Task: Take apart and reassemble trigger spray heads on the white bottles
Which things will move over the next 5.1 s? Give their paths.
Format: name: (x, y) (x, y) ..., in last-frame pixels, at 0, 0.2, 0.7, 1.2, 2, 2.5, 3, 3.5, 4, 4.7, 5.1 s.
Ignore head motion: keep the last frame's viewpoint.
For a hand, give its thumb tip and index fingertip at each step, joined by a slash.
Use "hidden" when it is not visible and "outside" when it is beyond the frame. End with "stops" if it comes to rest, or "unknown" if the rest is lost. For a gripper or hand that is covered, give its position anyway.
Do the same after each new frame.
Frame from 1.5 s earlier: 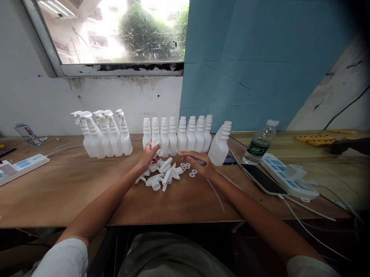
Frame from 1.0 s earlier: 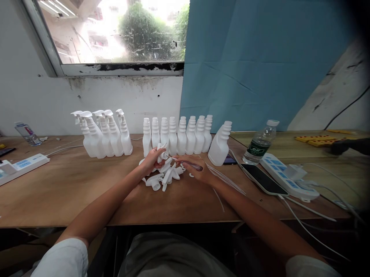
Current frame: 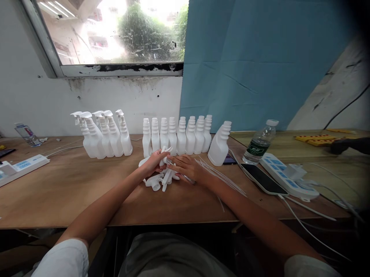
small screwdriver: (185, 177) (185, 178) (198, 159) (198, 153) (196, 153) (199, 152) (199, 153) (197, 154) (208, 147) (207, 149) (205, 156)
white trigger spray head: (164, 155) (164, 155) (159, 149) (156, 152) (156, 156) (157, 158) hidden hidden hidden hidden hidden
white plastic bottle: (125, 140) (125, 140) (125, 140) (125, 140) (125, 140) (125, 140) (125, 140) (126, 139) (130, 127) (161, 149) (154, 155)
white trigger spray head: (120, 114) (120, 114) (120, 114) (120, 114) (120, 114) (120, 114) (120, 115) (121, 115) (127, 88) (199, 160) (196, 157)
left hand: (172, 153)/(166, 157) (171, 152)/(166, 156) (165, 151)/(160, 149) (156, 155)/(156, 153) (157, 157)/(159, 157) (151, 151)/(154, 153) (130, 146)/(121, 142) (132, 149)/(124, 150) (129, 144)/(125, 142) (149, 158)/(153, 151) (140, 147)/(140, 144)
right hand: (176, 173)/(167, 168) (176, 172)/(168, 168) (189, 156)/(182, 154) (191, 153)/(195, 165) (193, 156)/(200, 166) (195, 153)/(200, 163) (193, 153)/(198, 163) (191, 154)/(198, 164) (198, 143)/(198, 154) (193, 151)/(191, 154) (187, 161)/(186, 155)

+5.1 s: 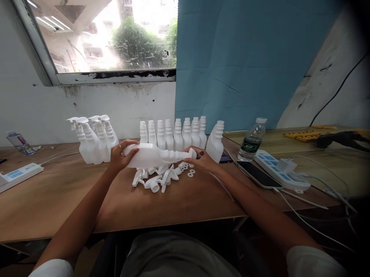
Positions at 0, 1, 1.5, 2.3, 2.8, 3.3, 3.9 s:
small screwdriver: (201, 154) (219, 141) (215, 140) hidden hidden (197, 151) (190, 170)
white plastic bottle: (151, 155) (118, 125) (126, 140) (131, 145) stops
white trigger spray head: (193, 154) (200, 141) (197, 150) (188, 161) (183, 146) (183, 148) (172, 165)
thin white dip tube: hidden (219, 109) (207, 104) hidden hidden hidden (206, 169)
left hand: (137, 149)/(137, 145) (117, 138)/(114, 139) (124, 146)/(118, 147) (134, 153)/(126, 152) (135, 153)/(127, 152) (130, 149)/(124, 148) (173, 165)/(177, 162)
right hand: (184, 160)/(183, 155) (205, 137)/(206, 139) (199, 142)/(204, 139) (199, 152)/(190, 153) (189, 153)/(190, 155) (191, 149)/(200, 158) (174, 172)/(192, 174)

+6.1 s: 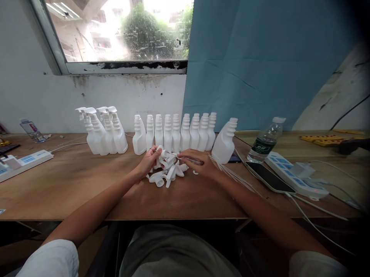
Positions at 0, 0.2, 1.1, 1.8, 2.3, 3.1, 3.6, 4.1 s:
small screwdriver: (191, 160) (188, 163) (190, 164) (204, 155) (203, 153) (206, 152) stops
white trigger spray head: (160, 154) (160, 154) (161, 157) (155, 155) (157, 161) hidden hidden hidden
small white ring gasket: hidden hidden (165, 159) (187, 156) (188, 162) stops
left hand: (163, 148)/(161, 151) (163, 149)/(161, 152) (163, 149)/(161, 157) (161, 153)/(159, 156) (163, 161)/(163, 162) (140, 142)/(141, 145) (123, 140)/(113, 136) (126, 143)/(113, 140)
right hand: (184, 161)/(178, 158) (183, 165)/(176, 161) (181, 164)/(177, 162) (194, 152)/(188, 154) (192, 152)/(191, 160) (192, 153)/(195, 164) (195, 150)/(197, 160) (195, 151)/(197, 161)

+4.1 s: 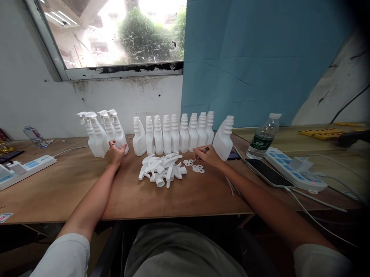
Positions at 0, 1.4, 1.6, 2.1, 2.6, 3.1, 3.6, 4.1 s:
small screwdriver: (205, 151) hidden hidden hidden (209, 146) (213, 145) (218, 144) hidden
white plastic bottle: (120, 138) (164, 147) (164, 147) (165, 147) (159, 150) (151, 148) (118, 125) (106, 116)
white trigger spray head: (112, 114) (206, 152) (202, 152) (205, 155) (201, 151) (193, 151) (208, 139) (206, 140)
left hand: (126, 145)/(113, 142) (154, 161)/(155, 152) (153, 158)/(155, 151) (151, 156)/(156, 151) (150, 158)/(150, 147) (137, 140)/(137, 137) (101, 130)/(107, 128) (113, 130)/(108, 129)
right hand: (193, 149)/(196, 159) (201, 135)/(195, 148) (197, 142)/(195, 153) (195, 146)/(195, 149) (193, 152)/(194, 150) (188, 155)/(188, 153) (201, 142)/(211, 140) (201, 142)/(210, 138)

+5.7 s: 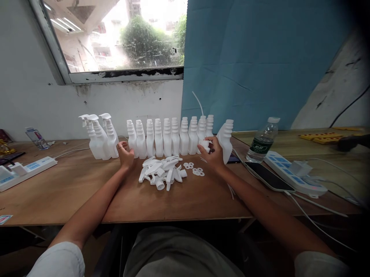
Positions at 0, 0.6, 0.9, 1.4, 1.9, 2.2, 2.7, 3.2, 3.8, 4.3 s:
small screwdriver: (212, 150) (188, 162) (199, 165) (192, 190) (236, 166) (216, 159) (186, 147) (181, 161) (190, 156) (187, 170)
white trigger spray head: (205, 145) (173, 165) (171, 170) (173, 183) (160, 161) (153, 149) (157, 152) (157, 153) (158, 161) (159, 156)
thin white dip tube: (200, 106) (217, 128) (196, 139) (206, 168) (228, 149) (225, 169) hidden hidden hidden hidden
right hand: (198, 147)/(205, 143) (177, 157)/(181, 159) (188, 159)/(186, 167) (186, 178)/(184, 184) (223, 164)/(221, 168) (210, 150)/(209, 155) (196, 130)/(188, 144) (178, 162)/(172, 163) (181, 156)/(178, 163) (176, 165)/(167, 163)

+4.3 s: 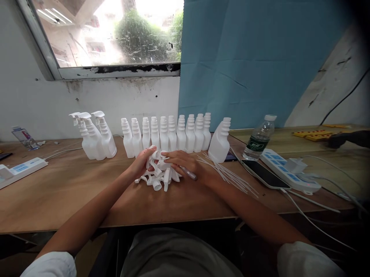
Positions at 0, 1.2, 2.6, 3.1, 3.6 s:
small screwdriver: (185, 170) (202, 147) (207, 141) (217, 140) (216, 143)
white trigger spray head: (156, 155) (135, 193) stops
white plastic bottle: (109, 142) (109, 142) (149, 141) (171, 164) (165, 165)
white trigger spray head: (98, 115) (98, 115) (168, 95) (204, 134) (204, 137)
left hand: (156, 147)/(156, 158) (138, 155)/(133, 161) (138, 147)/(135, 135) (162, 161)/(163, 152) (158, 157)/(160, 158)
right hand: (173, 165)/(163, 163) (192, 147)/(195, 159) (195, 141)/(194, 143) (201, 140)/(200, 144) (199, 145)/(196, 142)

